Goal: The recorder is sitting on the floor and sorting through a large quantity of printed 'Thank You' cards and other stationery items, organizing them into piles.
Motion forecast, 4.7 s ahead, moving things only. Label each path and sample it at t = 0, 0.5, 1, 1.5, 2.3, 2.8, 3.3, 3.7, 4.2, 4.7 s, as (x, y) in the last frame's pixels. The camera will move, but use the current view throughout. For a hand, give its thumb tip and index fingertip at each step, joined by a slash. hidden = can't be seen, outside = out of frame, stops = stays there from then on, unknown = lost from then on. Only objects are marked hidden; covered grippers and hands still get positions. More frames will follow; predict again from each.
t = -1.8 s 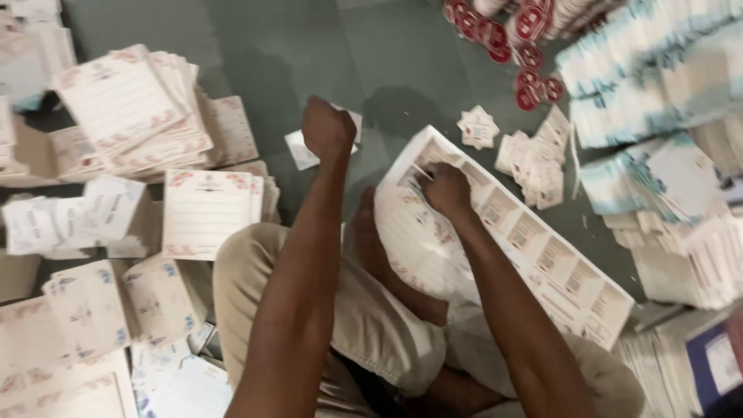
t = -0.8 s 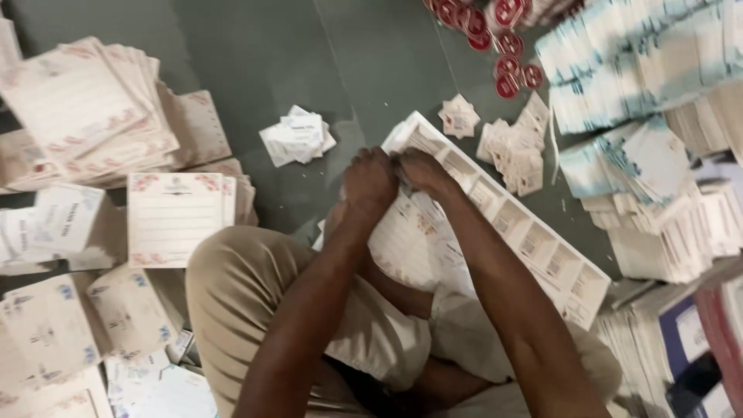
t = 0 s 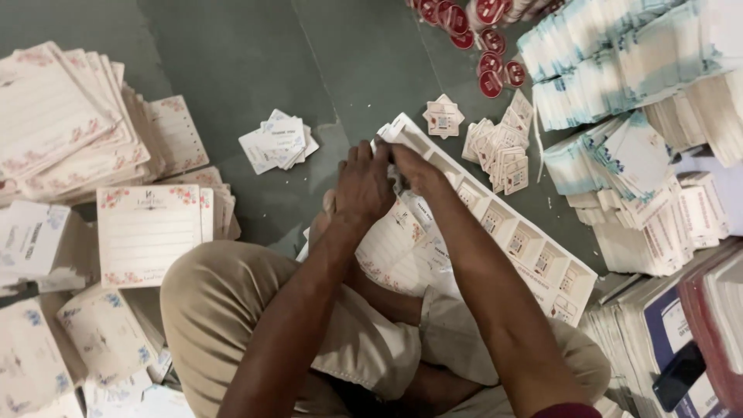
small bunch of white Thank You cards: (394, 174) (391, 169) (416, 163) (416, 168) (293, 125) stops
small bunch of white Thank You cards: hidden hidden hidden hidden hidden hidden hidden hidden (442, 217) (427, 191)
left hand: (388, 179)/(380, 143) (388, 179)/(381, 172) (377, 198)/(369, 164) (410, 175)/(409, 161) (402, 170)/(392, 157) (427, 212)/(409, 185) (400, 202)/(400, 194) (411, 267)/(418, 220) (415, 235)/(409, 188) (417, 200)/(402, 186)
right hand: (378, 139)/(371, 152) (392, 147)/(385, 156) (420, 166)/(417, 158) (428, 169)/(426, 168) (433, 201)/(444, 184) (435, 204)/(434, 184) (432, 220)/(438, 193) (431, 235)/(435, 207) (436, 230)/(449, 195) (430, 196)/(433, 179)

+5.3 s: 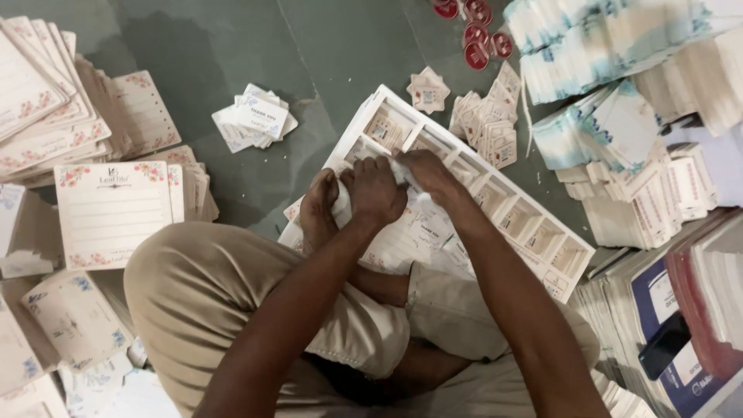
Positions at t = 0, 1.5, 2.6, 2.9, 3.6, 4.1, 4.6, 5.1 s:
small bunch of white Thank You cards: (401, 172) (264, 120) (253, 128) (253, 128) hidden hidden hidden hidden
small bunch of white Thank You cards: hidden hidden (406, 162) (432, 146) (248, 139) stops
left hand: (400, 190)/(378, 170) (254, 120)/(240, 104) (388, 193)/(378, 182) (388, 190)/(385, 182) (391, 185)/(382, 172) (390, 195)/(373, 160) (393, 192)/(377, 165) (394, 197)/(398, 171)
right hand: (397, 151)/(397, 164) (402, 166)/(403, 170) (407, 171)/(410, 150) (439, 148)/(445, 140) (281, 105)/(283, 81) (404, 182)/(403, 179) (394, 168)/(397, 185) (398, 147)/(398, 173)

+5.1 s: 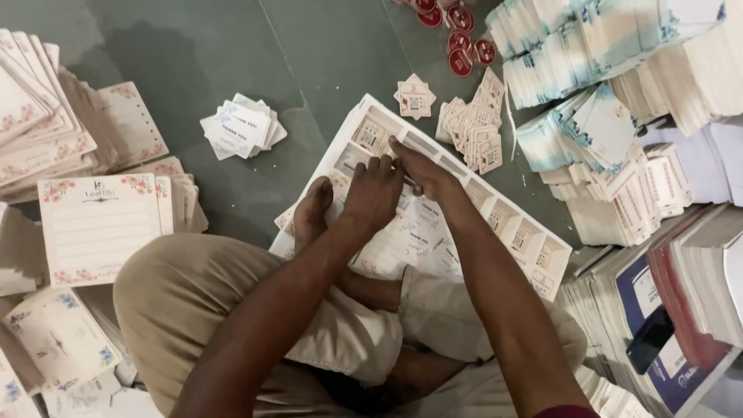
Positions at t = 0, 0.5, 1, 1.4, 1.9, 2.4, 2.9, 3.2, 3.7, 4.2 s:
small bunch of white Thank You cards: (407, 182) (405, 187) (295, 110) (248, 129) stops
small bunch of white Thank You cards: hidden hidden hidden hidden hidden hidden hidden hidden (397, 185) (411, 192)
left hand: (388, 188)/(392, 162) (393, 186)/(401, 175) (383, 179)/(378, 170) (373, 179)/(369, 172) (396, 194)/(378, 182) (387, 195)/(381, 186) (388, 190)/(381, 182) (391, 193)/(379, 182) (396, 194)/(378, 179) (395, 197)/(399, 185)
right hand: (392, 137)/(392, 164) (398, 196)/(395, 179) (297, 111)/(296, 100) (279, 98)/(288, 63) (401, 193)/(400, 172) (392, 168)/(390, 179) (398, 174)/(394, 187) (397, 174)/(392, 176) (393, 164)/(384, 173) (392, 148)/(393, 155)

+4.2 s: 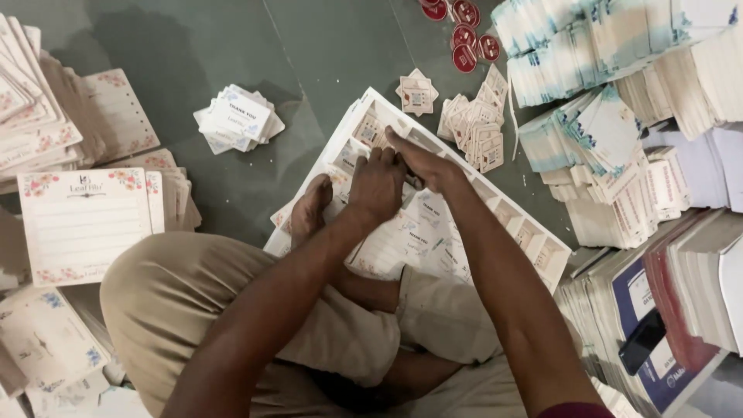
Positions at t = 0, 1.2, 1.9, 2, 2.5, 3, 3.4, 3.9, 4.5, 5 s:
small bunch of white Thank You cards: (411, 179) (234, 112) (234, 112) (234, 112) (234, 112) (234, 112) (234, 112) hidden hidden hidden
small bunch of white Thank You cards: hidden hidden hidden hidden (441, 191) (449, 206) (386, 146) (212, 103) (262, 105) (262, 105)
left hand: (394, 184)/(398, 171) (365, 156)/(352, 133) (419, 212)/(407, 192) (423, 212)/(410, 192) (433, 220)/(425, 179) (431, 213)/(424, 191) (367, 145)/(342, 129) (217, 110)/(176, 77) (413, 209)/(408, 186) (409, 199)/(397, 183)
right hand: (392, 132)/(393, 141) (392, 144)/(384, 154) (429, 181)/(426, 179) (424, 182)/(421, 185) (424, 175)/(415, 187) (442, 166)/(410, 181) (445, 181)/(414, 184) (437, 174)/(421, 183) (425, 183)/(420, 193) (431, 173)/(420, 182)

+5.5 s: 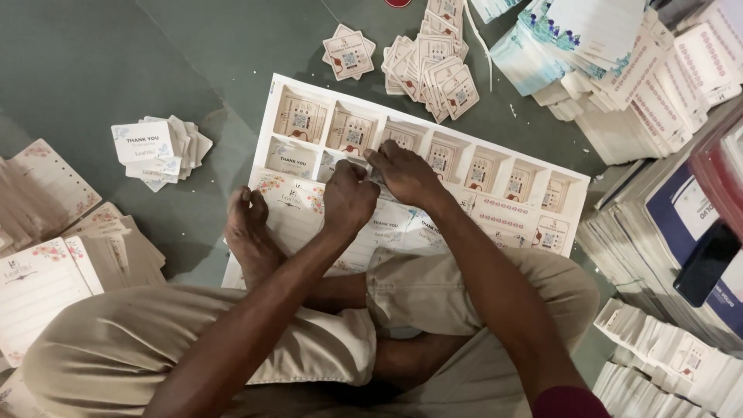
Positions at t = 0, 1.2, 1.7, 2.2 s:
small bunch of white Thank You cards: (371, 175) (272, 138) (133, 126) (145, 132)
left hand: (369, 182)/(359, 173) (278, 147)/(256, 136) (134, 131)/(118, 108) (373, 192)/(360, 181)
right hand: (369, 153)/(380, 168) (376, 152)/(371, 160) (378, 144)/(383, 154) (384, 147)/(388, 156)

